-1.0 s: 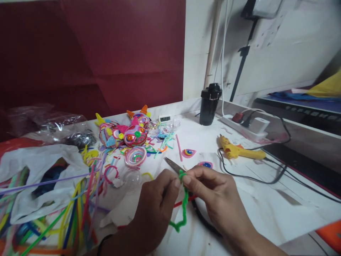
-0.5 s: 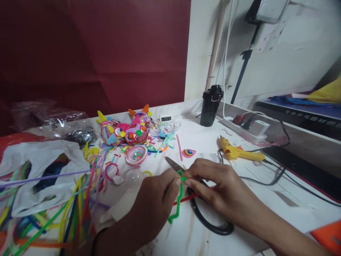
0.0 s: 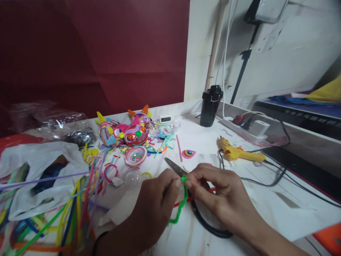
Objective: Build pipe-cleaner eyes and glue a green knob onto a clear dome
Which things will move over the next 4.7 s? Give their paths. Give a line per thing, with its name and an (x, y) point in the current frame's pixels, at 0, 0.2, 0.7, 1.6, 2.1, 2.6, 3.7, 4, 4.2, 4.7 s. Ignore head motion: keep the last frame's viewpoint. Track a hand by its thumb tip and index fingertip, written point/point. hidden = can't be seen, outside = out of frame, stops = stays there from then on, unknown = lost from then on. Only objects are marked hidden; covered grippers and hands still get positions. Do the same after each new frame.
green pipe cleaner with coiled end: (185, 191) (187, 191) (182, 187) (181, 184) (183, 184) (186, 186) (185, 186) (182, 185) (183, 192) (185, 183)
right hand: (188, 181)/(189, 193) (183, 182)/(185, 187) (186, 183)/(186, 194) (181, 183)/(182, 183) (188, 182)/(187, 191) (185, 181)/(185, 183) (182, 181)/(182, 183) (179, 186)/(180, 185) (185, 186)/(184, 195) (184, 179)/(186, 188)

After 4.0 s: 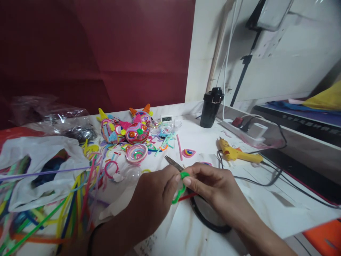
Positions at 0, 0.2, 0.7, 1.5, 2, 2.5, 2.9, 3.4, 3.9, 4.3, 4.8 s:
right hand: (181, 181)/(181, 181) (186, 181)/(186, 190) (186, 175)/(187, 184) (189, 180)/(189, 190) (187, 175)/(187, 180) (187, 181)/(183, 182) (188, 178)/(187, 186) (184, 178)/(184, 179) (187, 177)/(186, 186) (185, 175)/(185, 179) (188, 180)/(182, 184)

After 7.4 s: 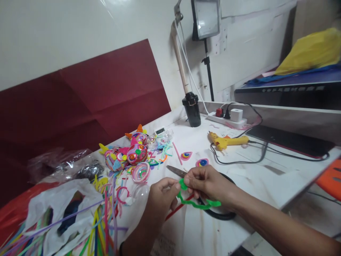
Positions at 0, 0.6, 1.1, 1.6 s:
green pipe cleaner with coiled end: (183, 186) (178, 178) (182, 184) (183, 184)
left hand: (181, 183)/(180, 189) (176, 178)/(174, 183) (179, 182)/(179, 187) (179, 185)/(180, 189)
right hand: (179, 182)/(188, 188) (195, 184)/(199, 191) (216, 194)/(206, 187) (221, 193)/(207, 180)

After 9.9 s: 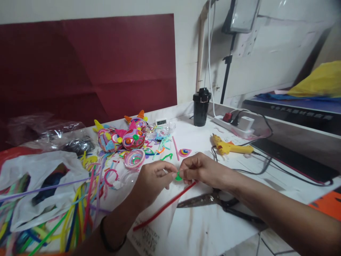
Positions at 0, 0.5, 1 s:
left hand: (175, 174)/(177, 175) (181, 177)/(176, 176) (182, 178)/(178, 180)
right hand: (181, 177)/(184, 180) (184, 178)/(185, 185) (184, 178)/(185, 187)

